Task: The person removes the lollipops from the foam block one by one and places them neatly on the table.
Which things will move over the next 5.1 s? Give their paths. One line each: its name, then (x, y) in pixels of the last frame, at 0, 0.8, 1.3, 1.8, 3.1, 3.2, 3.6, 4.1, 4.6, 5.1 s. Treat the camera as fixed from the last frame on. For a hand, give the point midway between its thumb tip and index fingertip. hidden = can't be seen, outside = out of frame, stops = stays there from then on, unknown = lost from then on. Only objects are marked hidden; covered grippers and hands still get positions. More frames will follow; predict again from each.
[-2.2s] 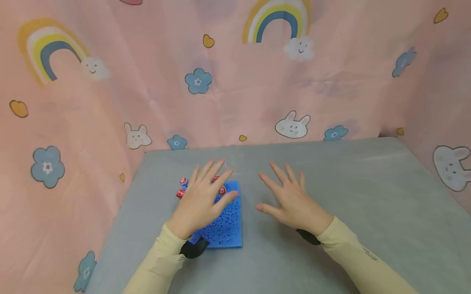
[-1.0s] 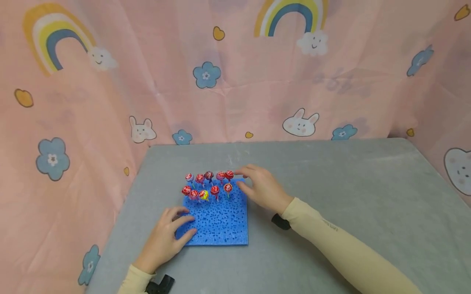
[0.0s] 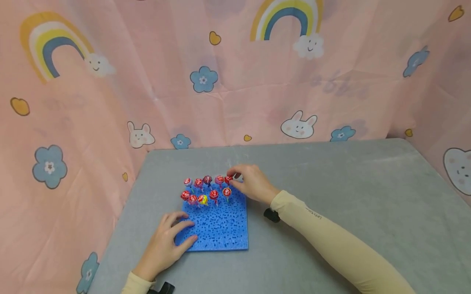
red lollipop with white stick: (228, 179) (242, 171) (254, 176) (251, 187) hidden hidden hidden hidden hidden (251, 189)
orange lollipop with green stick: (227, 192) (227, 192) (227, 192) (227, 192) (227, 192) (227, 192) (227, 192) (227, 192) (229, 186) (254, 179)
right hand: (235, 179) (249, 170) (260, 174) (257, 184) (242, 187) (238, 189) (232, 193) (232, 193) (234, 187) (257, 179)

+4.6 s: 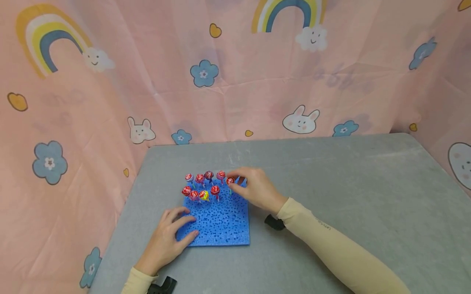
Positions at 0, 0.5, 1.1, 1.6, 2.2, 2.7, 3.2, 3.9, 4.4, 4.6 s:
orange lollipop with green stick: (230, 181) (256, 174) (268, 172) (265, 177) (264, 184) stops
right hand: (235, 182) (259, 174) (272, 173) (269, 176) (267, 181) (269, 175) (264, 166) (229, 171) (225, 174) (226, 175)

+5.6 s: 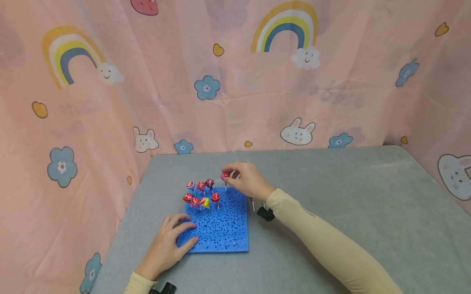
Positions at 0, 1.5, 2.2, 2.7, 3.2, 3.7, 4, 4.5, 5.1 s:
pink lollipop: (225, 176) (279, 180) (276, 189) stops
right hand: (230, 176) (283, 179) (279, 188) (278, 189) (277, 174) (265, 177) (246, 185) (223, 197) (220, 199)

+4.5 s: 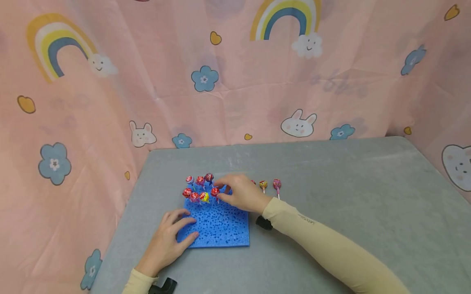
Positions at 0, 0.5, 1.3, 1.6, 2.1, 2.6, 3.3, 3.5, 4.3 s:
red lollipop with white stick: (215, 192) (215, 192) (215, 188) (223, 184) (250, 179) (277, 178) (293, 178) (295, 178) (289, 180)
right hand: (223, 191) (220, 194) (220, 190) (227, 185) (254, 180) (281, 178) (297, 178) (298, 178) (291, 182)

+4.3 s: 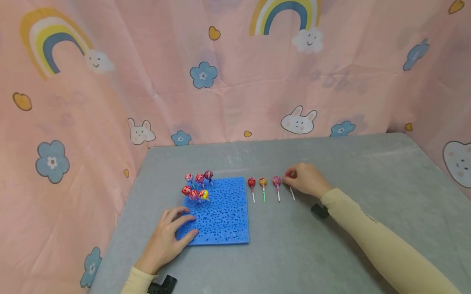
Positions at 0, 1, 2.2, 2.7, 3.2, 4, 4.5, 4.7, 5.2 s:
dark purple lollipop: (208, 175) (208, 175) (208, 175) (208, 175) (208, 175) (218, 169) (246, 169) (262, 170) (289, 171)
right hand: (291, 179) (294, 165) (228, 174) (215, 174) (215, 174) (224, 170) (251, 170) (267, 170) (295, 172)

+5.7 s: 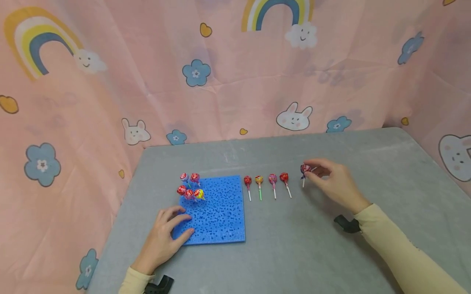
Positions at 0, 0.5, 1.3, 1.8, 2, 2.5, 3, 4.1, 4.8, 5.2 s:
dark purple lollipop: (305, 168) (303, 168) (296, 174) stops
right hand: (311, 169) (308, 167) (301, 173) (303, 171) (302, 166) (291, 165) (252, 180) (208, 193) stops

